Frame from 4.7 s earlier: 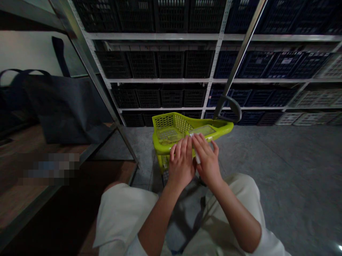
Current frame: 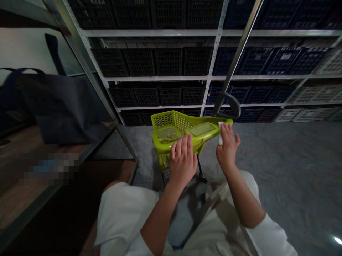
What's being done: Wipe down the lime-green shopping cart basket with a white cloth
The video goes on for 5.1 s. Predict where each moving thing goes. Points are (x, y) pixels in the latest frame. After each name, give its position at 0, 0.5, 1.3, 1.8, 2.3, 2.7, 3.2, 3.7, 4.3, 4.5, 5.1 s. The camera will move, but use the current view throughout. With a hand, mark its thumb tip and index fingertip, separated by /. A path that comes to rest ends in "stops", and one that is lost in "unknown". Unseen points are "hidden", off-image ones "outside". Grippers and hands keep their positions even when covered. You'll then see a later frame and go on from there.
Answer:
lime-green shopping cart: (181, 134) (180, 134) (180, 133) (181, 133) (178, 136) (171, 140) (171, 139) stops
white cloth: (220, 130) (219, 130) (198, 132) (203, 130) (219, 130) (199, 139) (209, 144) (200, 139) (208, 140) (201, 139) (214, 139)
left hand: (195, 153)/(190, 135) (195, 153)/(190, 135) (193, 153)/(190, 136) (193, 153)/(190, 136) (187, 156)/(184, 138) (164, 144)/(164, 135) (188, 151)/(188, 134) (190, 150)/(190, 135) (188, 152)/(190, 133) (188, 154)/(192, 134) (188, 157)/(190, 137)
right hand: (220, 146)/(218, 124) (219, 146)/(217, 124) (210, 153)/(201, 131) (212, 149)/(203, 130) (223, 141)/(217, 126) (204, 151)/(197, 133) (209, 161)/(209, 139) (206, 162)/(202, 140) (208, 161)/(207, 139) (205, 163)/(204, 140) (211, 161)/(212, 138)

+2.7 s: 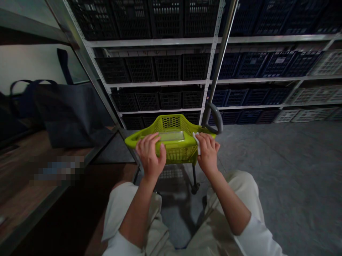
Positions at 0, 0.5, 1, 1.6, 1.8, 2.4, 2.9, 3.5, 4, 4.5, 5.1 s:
white cloth: (197, 140) (206, 144) (198, 140) (205, 140) (199, 140) (210, 139) (207, 140) (195, 141) (210, 139) stops
left hand: (165, 144)/(164, 136) (187, 151)/(186, 135) (189, 150)/(188, 136) (187, 152)/(188, 134) (187, 154)/(190, 135) (187, 157)/(189, 138) stops
right hand: (202, 151)/(195, 135) (207, 160)/(205, 139) (204, 161)/(199, 140) (206, 161)/(204, 139) (203, 162)/(201, 140) (209, 161)/(208, 138) (207, 160)/(206, 138) (203, 162)/(199, 141) (209, 160)/(208, 138) (212, 160)/(210, 138) (214, 158)/(208, 142)

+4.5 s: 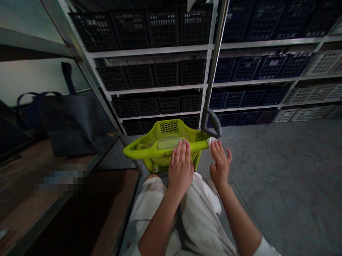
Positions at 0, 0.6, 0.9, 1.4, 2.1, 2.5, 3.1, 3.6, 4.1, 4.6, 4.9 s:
white cloth: (211, 142) (209, 143) (204, 142) (215, 141) (213, 140) (197, 143) (194, 143) (195, 142) (201, 143) (212, 142) (195, 144)
right hand: (213, 163)/(210, 142) (214, 161)/(207, 145) (205, 162)/(202, 144) (216, 161)/(213, 143) (216, 161)/(211, 142) (202, 164)/(192, 146) (200, 164)/(191, 146) (203, 164)/(195, 144) (205, 164)/(200, 144) (214, 161)/(211, 141) (202, 164)/(194, 148)

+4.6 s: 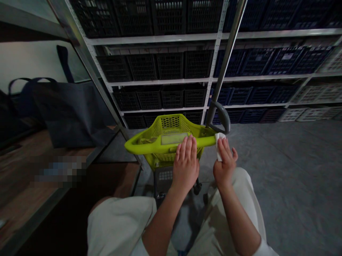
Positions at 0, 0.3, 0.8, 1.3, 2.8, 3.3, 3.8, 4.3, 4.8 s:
white cloth: (219, 139) (201, 141) (202, 142) (219, 141) (201, 140) (210, 138) (219, 135) (206, 139) (203, 138)
right hand: (219, 160)/(218, 139) (207, 163)/(200, 145) (207, 164)/(201, 145) (215, 161)/(218, 140) (209, 159)/(200, 143) (215, 158)/(208, 140) (218, 157)/(214, 138) (213, 161)/(206, 141) (213, 161)/(203, 142)

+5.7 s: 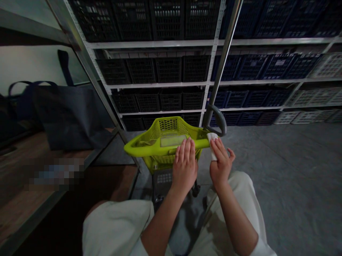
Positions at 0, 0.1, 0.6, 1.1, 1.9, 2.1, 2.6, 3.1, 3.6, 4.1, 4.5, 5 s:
lime-green shopping cart: (170, 143) (170, 143) (170, 143) (171, 143) (171, 140) (172, 136) (179, 132) (183, 130) (178, 130) (173, 127) stops
white cloth: (212, 138) (201, 142) (197, 143) (213, 141) (209, 129) (202, 130) (172, 138) (157, 127) (166, 129) (183, 130) (171, 129) (165, 129)
left hand: (194, 159)/(192, 141) (194, 158)/(192, 141) (194, 158)/(192, 141) (193, 158)/(192, 141) (194, 155)/(187, 138) (182, 147)/(177, 134) (151, 128)/(151, 125) (146, 120)/(149, 117) (137, 116)/(134, 110) (161, 135)/(164, 122) stops
right hand: (213, 161)/(206, 141) (208, 162)/(201, 144) (207, 163)/(197, 147) (215, 162)/(208, 145) (212, 132)/(208, 130) (205, 133)/(199, 130) (177, 143)/(166, 131) (166, 139)/(154, 128) (174, 143)/(165, 130) (184, 139)/(180, 129) (177, 137)/(170, 128) (172, 142)/(163, 130)

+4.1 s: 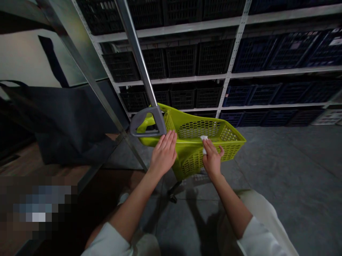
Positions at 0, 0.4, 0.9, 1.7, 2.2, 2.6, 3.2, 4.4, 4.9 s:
white cloth: (204, 141) (188, 140) (181, 141) (209, 142) (189, 142) (184, 146) (183, 141) (205, 140) (214, 140)
left hand: (175, 150)/(180, 133) (174, 152)/(178, 135) (176, 153)/(180, 135) (176, 155)/(179, 138) (178, 155)/(179, 139) stops
right hand: (206, 154)/(200, 140) (196, 152)/(187, 139) (190, 159)/(179, 143) (214, 153)/(206, 142) (199, 156)/(189, 142) (197, 164)/(185, 147) (194, 158)/(184, 141) (210, 151)/(202, 140) (217, 150)/(210, 140)

